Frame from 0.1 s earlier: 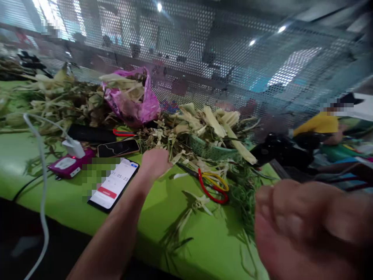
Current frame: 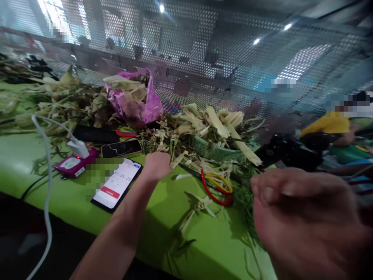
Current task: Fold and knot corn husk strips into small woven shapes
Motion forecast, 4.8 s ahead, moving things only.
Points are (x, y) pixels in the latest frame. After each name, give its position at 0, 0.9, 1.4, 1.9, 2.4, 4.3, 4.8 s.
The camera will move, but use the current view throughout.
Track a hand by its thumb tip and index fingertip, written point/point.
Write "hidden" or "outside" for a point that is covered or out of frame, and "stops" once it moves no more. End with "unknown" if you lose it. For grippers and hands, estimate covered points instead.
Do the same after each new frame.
wide pale corn husk: hidden (218, 172) (220, 169) (220, 171) (215, 173) (231, 166) (249, 163)
left hand: (171, 168)/(168, 168) (214, 179)/(209, 177) (215, 179)/(209, 174) (213, 174)/(205, 173) (215, 172)/(210, 171) (217, 178)/(211, 179) (200, 169)/(199, 171)

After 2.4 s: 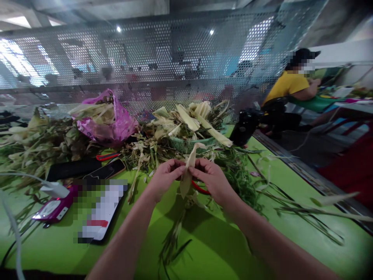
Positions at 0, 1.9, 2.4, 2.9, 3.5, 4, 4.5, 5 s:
wide pale corn husk: (189, 169) (201, 157) (214, 149) hidden hidden hidden hidden hidden
left hand: (188, 167)/(186, 168) (193, 172)/(191, 174) (179, 168)/(180, 170) (159, 173)/(161, 172) (158, 158)/(157, 150) (168, 169)/(168, 166) (174, 175)/(180, 169) (172, 176)/(177, 173)
right hand: (188, 168)/(190, 169) (195, 162)/(198, 157) (207, 157)/(210, 151) unknown

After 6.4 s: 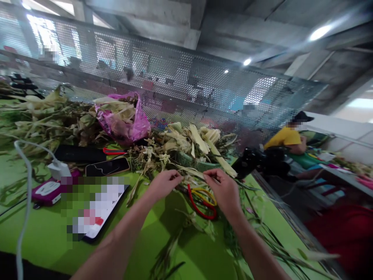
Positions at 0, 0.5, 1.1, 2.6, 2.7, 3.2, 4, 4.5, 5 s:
red and yellow scissors: (198, 198) (198, 198) (198, 198) (198, 198) (198, 198) (193, 196) (215, 199) (211, 194) (206, 196)
long narrow corn husk strip: (192, 171) (204, 164) (172, 165) (210, 184) (210, 186) hidden hidden hidden hidden
short pointed corn husk strip: hidden hidden hidden hidden hidden (192, 171) (181, 162) (178, 160) (187, 167)
left hand: (182, 177)/(181, 182) (189, 177)/(184, 164) (183, 178)/(186, 179) (199, 182)/(202, 178) (204, 189)/(206, 186) (188, 175)/(186, 180) (178, 166)/(177, 174) (178, 165)/(177, 173) (184, 170)/(181, 177)
right hand: (206, 174)/(206, 174) (217, 173)/(218, 171) (196, 179)/(198, 180) (223, 182)/(220, 181) (221, 186)/(217, 186) (206, 206)/(197, 194) (207, 203)/(205, 191) (207, 197)/(202, 185) (198, 197)/(194, 180)

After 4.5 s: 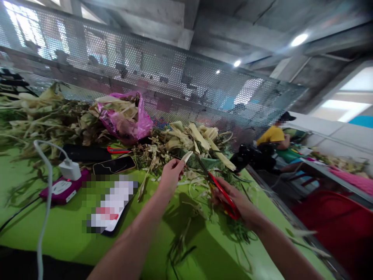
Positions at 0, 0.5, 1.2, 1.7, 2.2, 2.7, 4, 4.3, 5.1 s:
red and yellow scissors: (217, 187) (214, 188) (208, 193) stops
long narrow corn husk strip: hidden hidden (196, 177) (195, 173) (180, 154) (188, 159) (190, 155) (189, 154) (201, 151)
short pointed corn husk strip: (186, 157) (194, 163) (191, 168) hidden hidden hidden hidden hidden hidden
left hand: (186, 161)/(184, 169) (192, 166)/(188, 173) (189, 171)/(193, 168) (186, 170)/(194, 160) (195, 173)/(195, 175) (193, 173)/(192, 177) (203, 181)/(197, 180) (197, 180)/(194, 179) (203, 180)/(197, 181)
right hand: (214, 189)/(207, 179) (207, 189)/(200, 175) (212, 195)/(206, 183) (204, 177)/(205, 182) (196, 174)/(196, 177) (201, 178)/(198, 177) (200, 180)/(201, 180) (201, 182)/(199, 179) (201, 179)/(202, 180)

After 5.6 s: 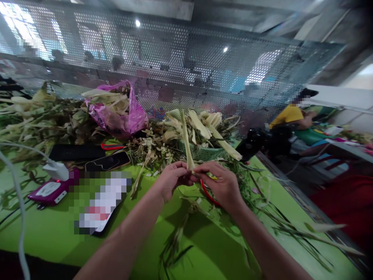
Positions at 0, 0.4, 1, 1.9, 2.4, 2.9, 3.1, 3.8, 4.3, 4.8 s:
long narrow corn husk strip: (186, 142) (188, 142) (189, 145) (192, 146) (187, 147) (189, 148) (195, 147) (190, 152) (185, 152) (207, 154)
left hand: (193, 172)/(188, 170) (199, 171)/(195, 173) (193, 172)/(189, 174) (197, 173)/(192, 175) (192, 174)/(188, 173) (192, 173)/(188, 173) (195, 174)/(191, 174) (193, 173)/(191, 174) (194, 172)/(193, 174) (198, 172)/(201, 174)
right hand: (199, 172)/(196, 172) (201, 169)/(201, 169) (199, 173)/(197, 172) (200, 170)/(200, 172) (198, 174)/(196, 174) (199, 171)/(200, 172) (199, 172)/(200, 172) (199, 172)/(200, 173) (200, 173)/(198, 171) (201, 170)/(203, 169)

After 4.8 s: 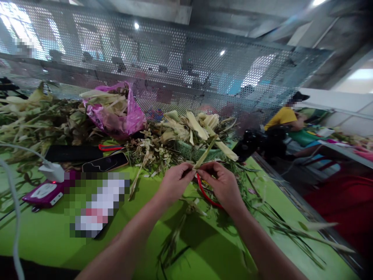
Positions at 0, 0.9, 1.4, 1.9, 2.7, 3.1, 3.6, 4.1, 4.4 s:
red and yellow scissors: (204, 188) (204, 188) (204, 186) (208, 177) (209, 183) (205, 182) (203, 182) (203, 183) (202, 187)
long narrow corn husk strip: (204, 155) (211, 162) (185, 143) (178, 139) (181, 140) (192, 147) (192, 147) (181, 164) (190, 168)
left hand: (195, 172)/(198, 175) (194, 170)/(191, 173) (176, 155)/(173, 159) (171, 153)/(169, 156) (176, 155)/(172, 159) (183, 159)/(179, 163) (183, 160)/(180, 164) (181, 159)/(178, 163) (190, 166)/(187, 169)
right hand: (198, 170)/(200, 169) (197, 167)/(195, 169) (214, 191)/(208, 184) (208, 179)/(203, 168) (202, 186)/(195, 169) (198, 186)/(191, 172) (196, 186)/(188, 176) (209, 187)/(199, 172) (199, 172)/(195, 168)

